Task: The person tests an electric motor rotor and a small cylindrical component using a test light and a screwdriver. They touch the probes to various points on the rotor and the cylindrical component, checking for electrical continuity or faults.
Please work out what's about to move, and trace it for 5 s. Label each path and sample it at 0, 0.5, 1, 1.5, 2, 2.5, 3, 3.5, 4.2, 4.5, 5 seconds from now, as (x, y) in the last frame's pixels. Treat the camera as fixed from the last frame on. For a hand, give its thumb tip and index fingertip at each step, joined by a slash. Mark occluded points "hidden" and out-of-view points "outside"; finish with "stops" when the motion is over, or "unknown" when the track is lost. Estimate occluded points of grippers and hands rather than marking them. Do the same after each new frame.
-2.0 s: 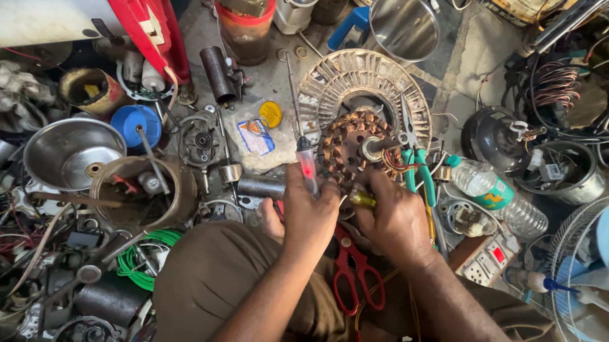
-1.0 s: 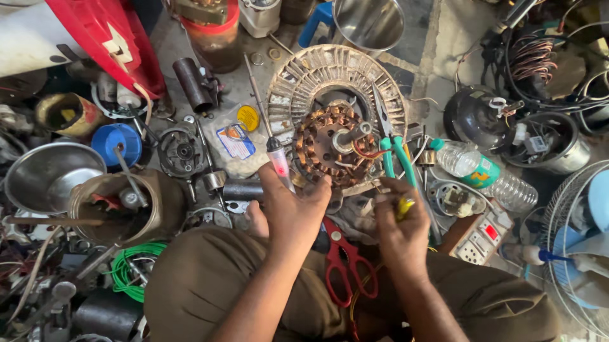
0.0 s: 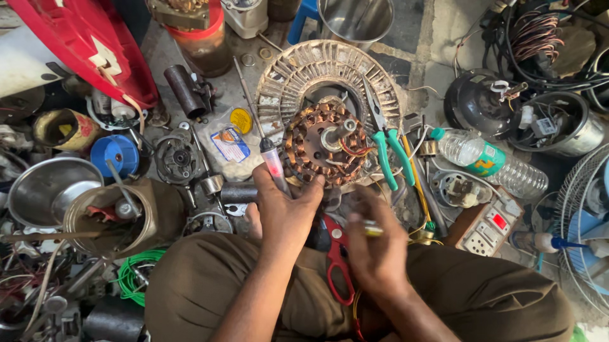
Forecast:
soldering iron with red indicator light: (271, 161) (277, 157) (278, 154) (278, 155) (278, 156) (280, 156) (259, 152) (275, 142) (275, 144) (268, 145) (263, 143)
yellow tester screwdriver: (368, 228) (419, 219) (391, 195) (391, 194) (388, 202) (381, 211) (401, 213) (402, 198) (401, 196) (399, 197) (394, 201)
left hand: (322, 178)/(283, 168) (326, 173)/(283, 163) (327, 171)/(286, 154) (326, 172)/(284, 157) (326, 172)/(286, 159) (328, 172)/(287, 161) (299, 162)/(276, 159) (295, 148)/(277, 141) (296, 150)/(278, 146) (291, 149)/(279, 149) (288, 145)/(280, 142)
right hand: (354, 222)/(362, 189) (409, 201)/(399, 203) (377, 188)/(379, 182) (378, 187)/(377, 180) (373, 195)/(376, 187) (361, 202)/(365, 188) (377, 194)/(382, 185) (376, 178)/(387, 184) (372, 178)/(378, 182) (370, 176)/(375, 180) (364, 180)/(371, 185)

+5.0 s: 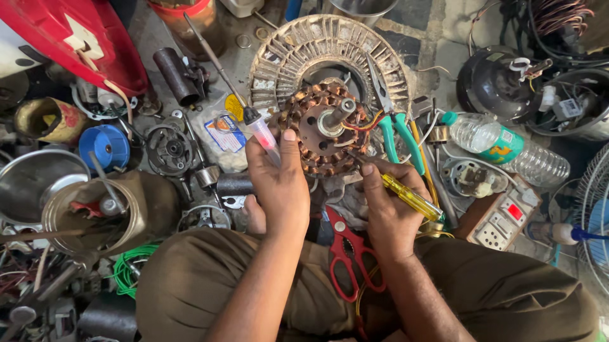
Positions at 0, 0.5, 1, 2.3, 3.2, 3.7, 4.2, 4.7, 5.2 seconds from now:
soldering iron with red indicator light: (261, 131) (263, 130) (263, 127) (266, 125) (267, 117) (272, 112) (275, 136) (211, 157) (237, 146)
yellow tester screwdriver: (402, 192) (402, 188) (401, 184) (402, 182) (402, 172) (432, 180) (435, 219) (229, 92) hidden
left hand: (288, 133)/(279, 130) (289, 133)/(280, 123) (288, 132)/(280, 120) (290, 129)/(284, 117) (290, 116)/(284, 108) (289, 96)/(286, 93) (302, 150)/(284, 146) (241, 165)/(226, 152) (264, 165)/(248, 154)
right hand: (369, 170)/(376, 175) (370, 167)/(375, 168) (369, 164)/(372, 164) (370, 161)/(373, 162) (369, 154)/(372, 154) (398, 158)/(404, 150) (400, 186)/(378, 176) (236, 104)/(241, 84) (258, 103)/(257, 85)

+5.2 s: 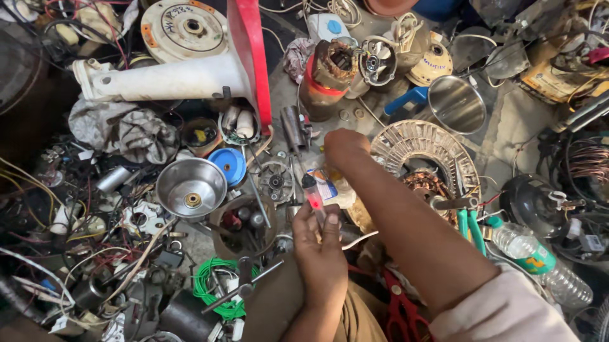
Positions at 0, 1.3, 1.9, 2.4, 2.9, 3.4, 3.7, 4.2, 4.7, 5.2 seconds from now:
soldering iron with red indicator light: (312, 194) (322, 191) stops
yellow tester screwdriver: hidden (403, 292) (390, 279) (402, 270) (412, 263) (398, 262) (397, 266) (406, 259) (385, 297) (426, 276)
left hand: (332, 217)/(318, 203) (326, 203)/(351, 208) (329, 207)/(350, 210) (331, 206)/(350, 207) (331, 206)/(347, 205) (330, 209)/(346, 202) (331, 207)/(346, 200) (330, 204)/(345, 199) (335, 210)/(345, 210) (328, 208)/(346, 200)
right hand: (332, 162)/(332, 147) (389, 282)/(402, 264) (374, 269)/(385, 254) (390, 268)/(392, 255) (413, 263)/(406, 254) (386, 259)/(386, 248) (383, 265)/(386, 253) (416, 264)/(407, 250) (380, 297)/(378, 276) (420, 279)/(415, 266)

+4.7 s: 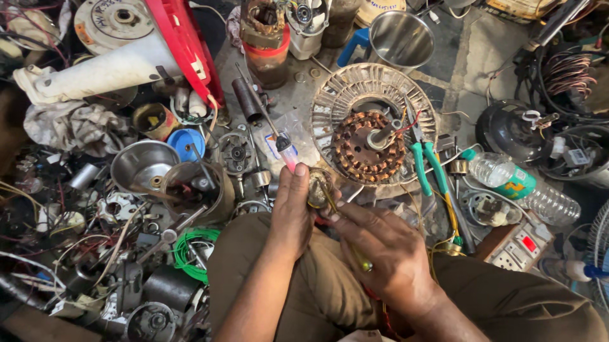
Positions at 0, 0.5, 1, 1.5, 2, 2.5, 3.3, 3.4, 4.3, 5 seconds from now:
yellow tester screwdriver: (348, 237) (391, 213) (399, 214) (419, 212) (426, 204) (428, 201) (433, 176) (428, 176) stops
small round yellow flux tin: (319, 188) (316, 186) (309, 189) (314, 194) (314, 194) (307, 189) (307, 183) (307, 183) stops
left hand: (297, 168)/(310, 167) (289, 166)/(309, 157) (288, 165)/(307, 166) (296, 167)/(315, 163) (297, 167)/(315, 165) (289, 165)/(303, 157) (288, 156)/(303, 151) (288, 156)/(303, 152) (291, 156)/(307, 156) (293, 156)/(309, 156)
right hand: (346, 239)/(337, 219) (385, 216)/(380, 206) (407, 218)/(402, 213) (424, 225)/(426, 202) (432, 214)/(431, 192) (430, 209)/(430, 189) (447, 184)/(437, 170) (445, 187)/(435, 171) (441, 187)/(431, 171) (447, 185)/(432, 168)

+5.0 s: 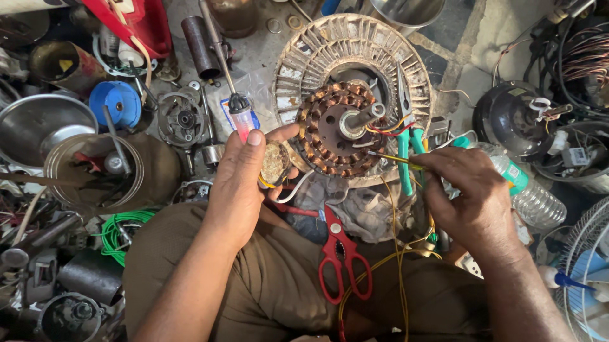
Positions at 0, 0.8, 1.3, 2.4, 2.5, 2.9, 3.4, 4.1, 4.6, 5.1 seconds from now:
soldering iron with red indicator light: (243, 119) (245, 119) (246, 119) (248, 119) (247, 119) (249, 118) (252, 117) (254, 116) (250, 101) (294, 131)
yellow tester screwdriver: (409, 163) (419, 160) (417, 172) (420, 165) (417, 164) (420, 165) (417, 169) (422, 174) (427, 235) (392, 216)
small round yellow flux tin: (274, 164) (275, 165) (275, 164) (278, 164) (277, 163) (279, 162) (281, 162) (280, 160) (277, 152) (312, 179)
left hand: (250, 131)/(275, 131) (254, 131)/(276, 131) (255, 132)/(278, 129) (258, 130)/(282, 130) (257, 130)/(282, 131) (260, 131)/(283, 128) (262, 130)/(285, 129) (262, 128)/(282, 132) (251, 116)/(285, 128) (304, 141)/(318, 149)
right hand: (432, 179)/(418, 158) (434, 172)/(427, 155) (426, 180)/(424, 163) (431, 174)/(421, 158) (433, 174)/(421, 157) (434, 174)/(422, 158) (430, 178)/(422, 162) (437, 187)/(431, 166) (444, 216)/(418, 200) (389, 213)/(394, 198)

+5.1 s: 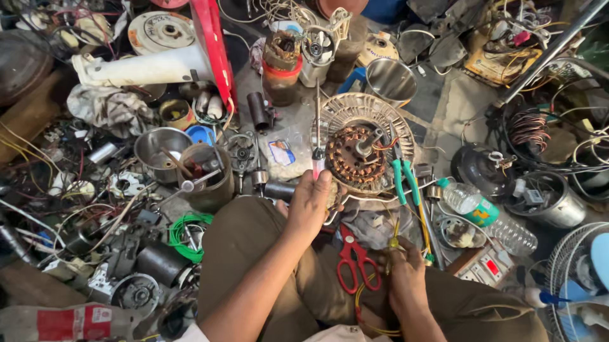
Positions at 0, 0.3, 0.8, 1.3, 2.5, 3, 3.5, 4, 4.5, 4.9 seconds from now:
soldering iron with red indicator light: (318, 164) (308, 164) (322, 169) (329, 179) (317, 200) (386, 222) (398, 239) (419, 248) (443, 229) (436, 221)
yellow tester screwdriver: (394, 243) (418, 180) (399, 148) (400, 154) stops
small round yellow flux tin: (332, 194) (325, 193) (338, 196) (347, 207) (355, 104) (333, 104) stops
small coil of solder wire: (279, 147) (279, 147) (279, 147) (279, 147) (279, 147) (279, 147) (274, 142) (270, 136) (330, 183) (325, 181)
left hand: (326, 170)/(334, 180) (315, 166)/(328, 177) (330, 175)/(345, 183) (335, 192)/(339, 184) (330, 209)/(337, 215) (379, 252)/(380, 229) (273, 145)/(275, 140) (281, 138)/(274, 132) (329, 179)/(328, 172) (324, 170)/(321, 166)
right hand: (391, 247)/(396, 236) (407, 184)/(424, 174) (399, 154)/(408, 151) (353, 233)/(372, 209) (354, 120)/(357, 96) (381, 250)/(384, 231) (395, 253)/(388, 251) (422, 260)/(425, 247) (454, 242)/(455, 223) (447, 235)/(446, 213)

